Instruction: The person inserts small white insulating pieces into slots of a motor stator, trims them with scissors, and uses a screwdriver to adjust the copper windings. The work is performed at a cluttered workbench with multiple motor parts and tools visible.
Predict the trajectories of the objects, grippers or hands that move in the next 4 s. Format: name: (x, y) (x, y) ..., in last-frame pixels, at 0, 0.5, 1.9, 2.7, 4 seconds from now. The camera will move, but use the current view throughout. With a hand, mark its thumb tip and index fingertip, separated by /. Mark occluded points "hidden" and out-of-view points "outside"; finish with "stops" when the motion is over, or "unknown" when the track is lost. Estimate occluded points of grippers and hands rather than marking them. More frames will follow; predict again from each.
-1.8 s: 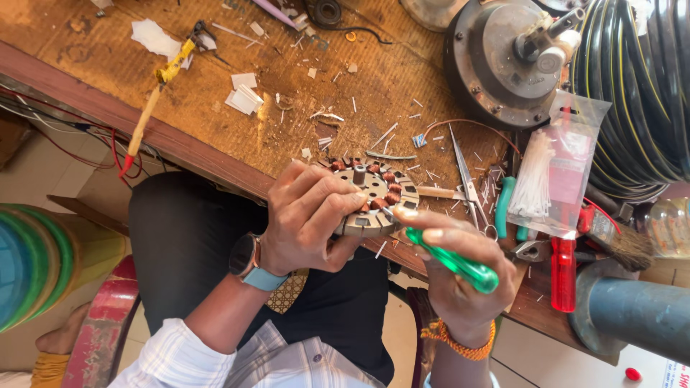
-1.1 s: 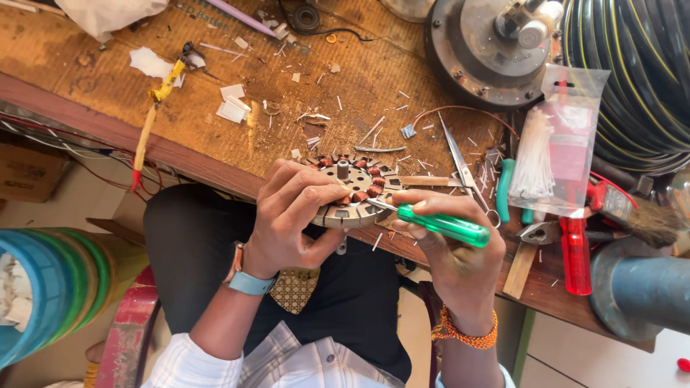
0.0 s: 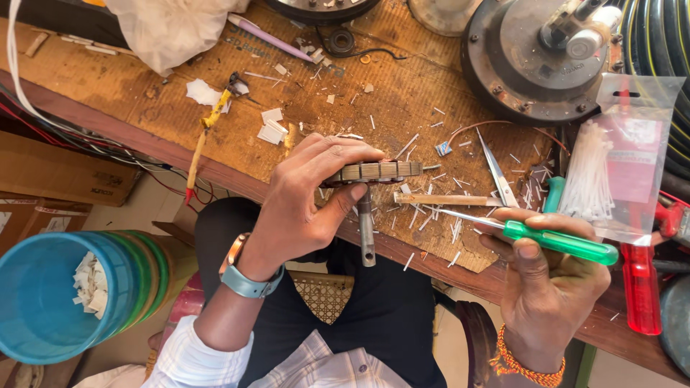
round motor stator with copper windings and shaft: (363, 172) (369, 174) (390, 178) (389, 180) (393, 187)
green-handled screwdriver: (525, 232) (537, 243) (504, 226) (481, 228) (486, 237)
left hand: (361, 188)/(375, 154) (371, 185)/(382, 152) (394, 182)/(399, 159) (392, 182)/(416, 153) (397, 182)/(417, 169)
right hand: (521, 238)/(529, 221) (531, 245)/(537, 227) (486, 225)/(505, 212) (457, 224)/(473, 216) (461, 230)/(482, 207)

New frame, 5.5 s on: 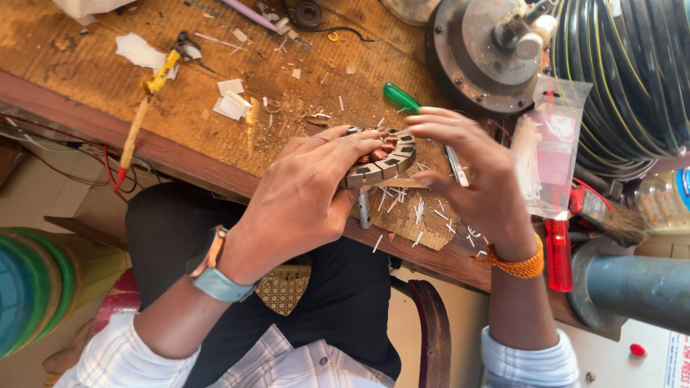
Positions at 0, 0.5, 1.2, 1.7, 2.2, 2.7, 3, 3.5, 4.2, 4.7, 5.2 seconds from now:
steel scissors: (459, 172) (459, 172) (459, 172) (459, 172) (459, 172) (459, 172) (463, 173) (469, 178) (460, 269) (384, 294) (377, 288)
small white insulating piece: (229, 108) (229, 108) (238, 111) (245, 113) (269, 162) (203, 187) (207, 198) (253, 208) (329, 225) (376, 243) (370, 238)
left hand: (353, 187)/(380, 139) (353, 177)/(376, 138) (262, 124)/(249, 97) (234, 120)/(230, 105) (268, 206)/(266, 166) (205, 194)/(203, 181) (194, 189)/(208, 189) (167, 186)/(181, 183) (325, 226)/(332, 219) (372, 236)/(371, 229) (365, 229)/(364, 221)
right hand: (409, 181)/(417, 128) (399, 175)/(378, 119) (486, 196)/(493, 168) (537, 229)/(532, 222) (545, 237)/(536, 233) (500, 227)/(507, 214) (473, 218)/(488, 192) (495, 223)/(499, 205) (415, 326)/(401, 289) (383, 376)/(343, 314) (376, 366)/(345, 317)

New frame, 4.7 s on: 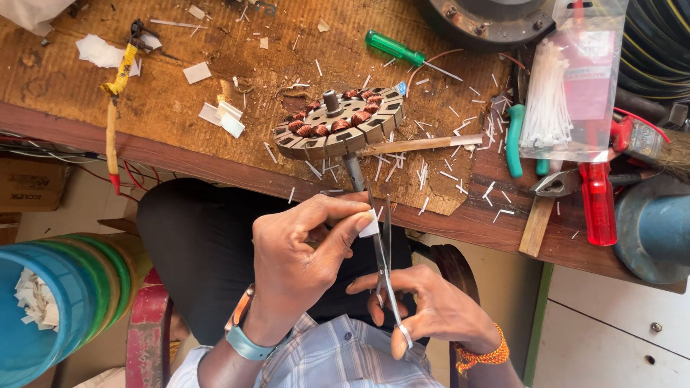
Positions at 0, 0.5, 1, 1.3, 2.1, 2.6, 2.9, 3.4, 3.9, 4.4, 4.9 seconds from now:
steel scissors: (386, 275) (380, 268) (375, 261) (374, 260) (496, 232) (463, 239) (431, 244) (446, 247) (431, 239) (382, 277) (382, 273)
small white insulating piece: (368, 223) (359, 219) (351, 219) (350, 220) (352, 241) (375, 266) (371, 280) (372, 263) (374, 243) (358, 232) (356, 230)
left hand: (363, 215)/(362, 208) (354, 210)/(353, 200) (345, 206)/(346, 207) (347, 206)/(346, 210) (346, 246)/(348, 207) (361, 271)/(367, 262) (361, 285)/(366, 275) (376, 264)/(372, 254) (366, 243)/(366, 230) (352, 223)/(355, 213) (350, 220)/(351, 215)
right hand: (392, 358)/(355, 294) (385, 348)/(358, 297) (380, 340)/(361, 303) (379, 339)/(362, 301) (414, 276)/(416, 223) (384, 272)/(390, 248) (380, 283)/(379, 254) (376, 255)/(392, 243) (381, 284)/(376, 254) (389, 367)/(362, 308) (385, 355)/(368, 313)

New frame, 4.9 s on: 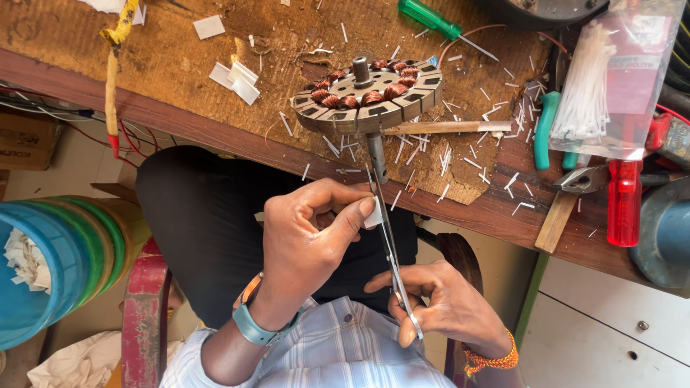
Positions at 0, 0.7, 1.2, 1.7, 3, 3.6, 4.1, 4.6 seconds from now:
steel scissors: (392, 259) (401, 257) (438, 242) (399, 257) (509, 196) (509, 130) stops
small white insulating piece: (373, 213) (374, 213) (379, 203) (392, 209) (382, 195) (375, 212) (377, 214) (383, 220)
left hand: (368, 203)/(368, 197) (370, 202)/(372, 199) (369, 201)/(364, 186) (385, 205)/(387, 197) (368, 194)/(379, 194) (366, 208)/(370, 202) (369, 209)/(368, 206) (378, 221)/(377, 219)
right hand: (392, 341)/(374, 297) (400, 335)/(396, 306) (410, 319)/(396, 263) (386, 341)/(370, 279) (469, 260)/(465, 219) (516, 169)/(523, 138) (389, 217)/(388, 202) (390, 222)/(399, 214)

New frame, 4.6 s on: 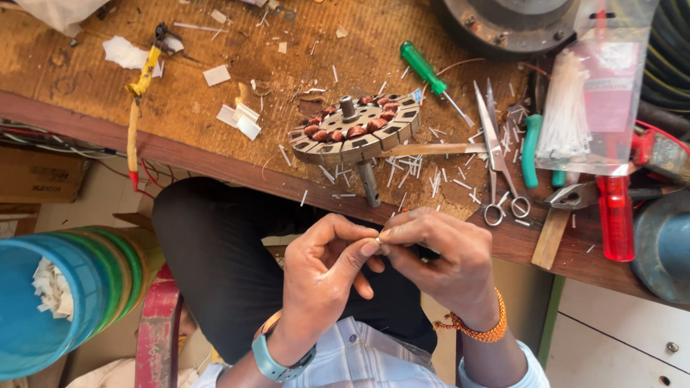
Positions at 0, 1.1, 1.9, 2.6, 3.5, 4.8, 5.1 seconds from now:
round motor stator with copper windings and shaft: (354, 128) (354, 128) (354, 128) (354, 128) (354, 128) (355, 114) (354, 113)
small white insulating piece: (377, 241) (392, 242) (389, 267) (397, 252) (438, 207) (396, 117) (384, 116)
left hand: (373, 243)/(373, 241) (387, 244)/(381, 235) (386, 270)/(378, 264) (378, 274)/(383, 242) (381, 212)/(390, 188) (365, 120)/(378, 85) (372, 120)/(374, 90)
right hand: (384, 243)/(391, 236) (390, 237)/(403, 226) (386, 267)/(401, 253) (396, 252)/(404, 242) (447, 212)/(447, 199) (409, 106)/(408, 99) (397, 113)/(397, 102)

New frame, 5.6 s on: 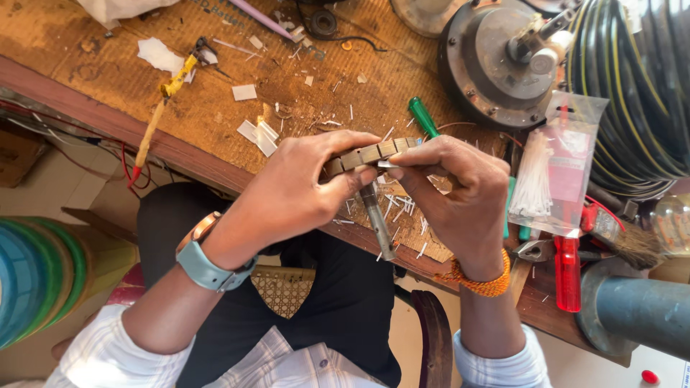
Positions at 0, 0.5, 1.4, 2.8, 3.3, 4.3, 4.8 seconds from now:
round motor stator with copper windings and shaft: (361, 157) (389, 167) (402, 166) (398, 167) (400, 166) (396, 164) (388, 155)
small white insulating piece: (385, 165) (415, 175) hidden (419, 177) hidden hidden hidden
left hand: (366, 176)/(374, 141) (395, 182)/(390, 166) (400, 183)/(387, 169) (385, 178)/(380, 178) (396, 184)/(393, 175) (403, 189)/(394, 174) (394, 171)/(385, 162)
right hand: (394, 164)/(402, 155) (426, 179)/(431, 170) (438, 185)/(435, 164) (430, 178)/(436, 170) (433, 188)/(436, 177) (418, 187)/(422, 175) (432, 196)/(418, 163)

